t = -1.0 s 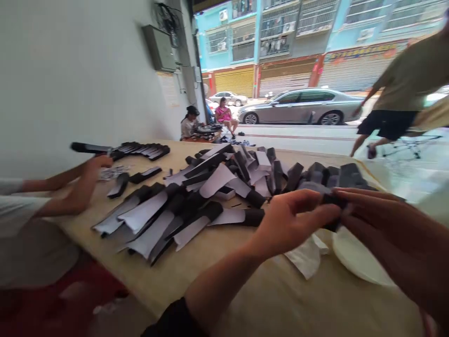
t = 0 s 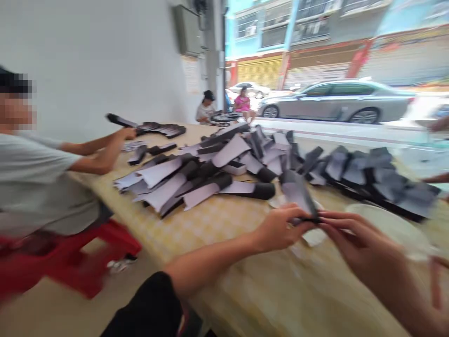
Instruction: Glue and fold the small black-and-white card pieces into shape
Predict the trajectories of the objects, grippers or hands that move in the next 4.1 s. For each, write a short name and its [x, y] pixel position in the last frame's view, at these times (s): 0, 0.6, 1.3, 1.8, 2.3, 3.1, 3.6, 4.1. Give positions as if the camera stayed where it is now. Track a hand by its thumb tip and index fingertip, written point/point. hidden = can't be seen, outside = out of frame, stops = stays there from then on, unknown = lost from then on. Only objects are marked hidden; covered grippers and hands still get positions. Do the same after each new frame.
small black-and-white card piece: [300, 198] [308, 198] [309, 202] [312, 212] [323, 212] [329, 216] [326, 210] [327, 215]
left hand: [327, 227]/[325, 225] [317, 231]/[316, 235] [316, 234]/[315, 241] [314, 240]/[317, 243] [317, 235]/[327, 212] [320, 241]/[341, 223] [321, 241]/[341, 224] [324, 245]/[340, 222]
right hand: [324, 232]/[323, 228] [328, 234]/[323, 234] [328, 237]/[323, 241] [327, 243]/[319, 231] [336, 229]/[330, 234] [338, 230]/[335, 232] [332, 230]/[328, 228] [340, 226]/[339, 221]

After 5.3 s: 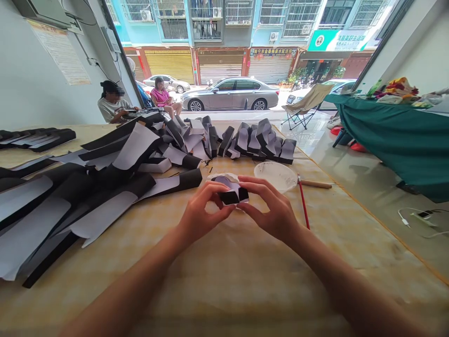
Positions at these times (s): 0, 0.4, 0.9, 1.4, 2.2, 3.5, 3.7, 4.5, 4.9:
small black-and-white card piece: [230, 190] [232, 189] [236, 192] [236, 194] [236, 191] [230, 184] [229, 185] [229, 183] [220, 176]
red-handled glue brush: [304, 203] [304, 203] [304, 203] [304, 203] [304, 203] [304, 203] [304, 203] [304, 203] [304, 218]
left hand: [232, 208]/[230, 193] [232, 207]/[226, 193] [236, 213]/[233, 197] [237, 214]/[238, 199] [236, 213]/[228, 202] [239, 205]/[236, 200] [240, 205]/[238, 204] [239, 205]/[234, 207] [230, 193]/[225, 195]
right hand: [241, 205]/[238, 186] [247, 206]/[244, 199] [247, 205]/[244, 205] [245, 207]/[244, 210] [243, 205]/[241, 207] [243, 203]/[237, 185] [245, 197]/[239, 187] [250, 195]/[247, 185] [299, 181]/[300, 180]

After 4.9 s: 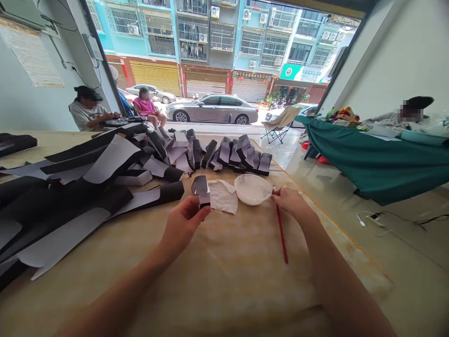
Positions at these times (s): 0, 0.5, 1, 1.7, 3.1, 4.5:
red-handled glue brush: [281, 227] [290, 188] [280, 161] [296, 168] [297, 173] [305, 173]
left hand: [211, 208]/[206, 210] [207, 206]/[201, 205] [207, 206]/[202, 203] [213, 211]/[205, 201] [220, 222]/[216, 211] [217, 216]/[211, 208]
right hand: [274, 193]/[276, 192] [274, 171]/[274, 167] [258, 179]/[256, 184] [265, 178]/[260, 179] [253, 191]/[246, 195] [267, 183]/[259, 188]

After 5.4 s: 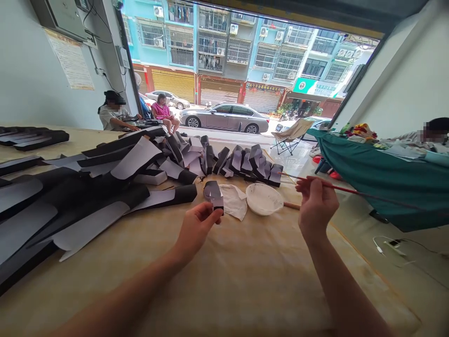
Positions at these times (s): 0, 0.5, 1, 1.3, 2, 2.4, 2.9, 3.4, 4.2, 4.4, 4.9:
small black-and-white card piece: [214, 197] [213, 193] [212, 193] [214, 194] [223, 204] [228, 207] [227, 210] [220, 208] stops
red-handled glue brush: [340, 189] [321, 201] [283, 224] [278, 227] [276, 233] [276, 226] [335, 177] [291, 267] [299, 271] [290, 269] [301, 266]
left hand: [223, 210]/[219, 215] [221, 207]/[218, 212] [221, 208]/[217, 212] [218, 205]/[216, 209] [223, 221]/[223, 208] [227, 223]/[231, 210] [227, 225]/[223, 209] [226, 222]/[219, 207] [226, 224]/[219, 207] unknown
right hand: [315, 179]/[307, 179] [297, 185]/[292, 180] [288, 204]/[279, 199] [288, 203]/[281, 196] [273, 191]/[271, 185] [282, 205]/[284, 202] [297, 188]/[297, 179] [279, 282]/[254, 245] [268, 271]/[250, 243] [260, 262]/[245, 236] [253, 245]/[255, 237]

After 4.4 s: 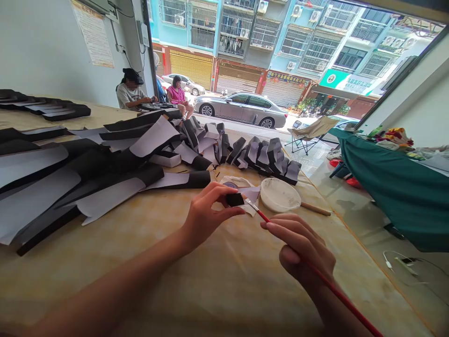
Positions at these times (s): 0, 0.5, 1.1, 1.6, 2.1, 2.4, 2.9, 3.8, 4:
small black-and-white card piece: [239, 194] [239, 194] [239, 194] [240, 195] [239, 195] [240, 195] [240, 194] [235, 187] [233, 184]
red-handled glue brush: [314, 268] [326, 266] [329, 269] [322, 267] [326, 268] [315, 268] [310, 267] [304, 264] [336, 265]
right hand: [284, 256]/[269, 227] [273, 237]/[280, 229] [277, 239]/[279, 233] [274, 242]/[278, 232] [275, 238]/[283, 233] [269, 236]/[274, 236] [267, 238]/[270, 234] [266, 232]/[266, 232] [289, 234]/[288, 228]

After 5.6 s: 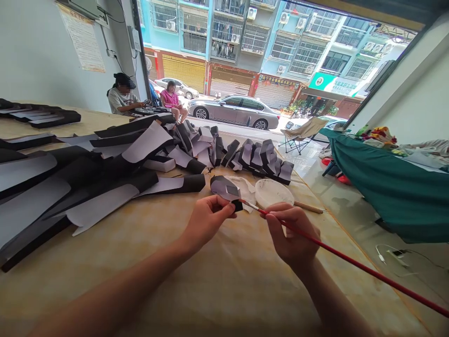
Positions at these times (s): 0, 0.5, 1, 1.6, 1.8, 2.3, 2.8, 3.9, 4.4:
small black-and-white card piece: [227, 192] [225, 191] [228, 190] [236, 204] [232, 202] [230, 200] [236, 205] [243, 201] [245, 208]
red-handled glue brush: [342, 256] [350, 252] [282, 234] [282, 241] stops
left hand: [237, 204]/[232, 211] [235, 202]/[228, 208] [231, 197]/[226, 201] [236, 218]/[235, 221] [237, 220]/[236, 221] [238, 220]/[237, 222] [240, 226]/[244, 214] [247, 228]/[245, 192] [247, 228]/[245, 197]
right hand: [268, 218]/[271, 222] [283, 211]/[288, 214] [304, 210]/[297, 209] [252, 218]/[250, 218] [246, 220]/[242, 219] [242, 220]/[241, 223] [245, 214]/[246, 216] [249, 204]/[251, 208] [247, 210]/[248, 211]

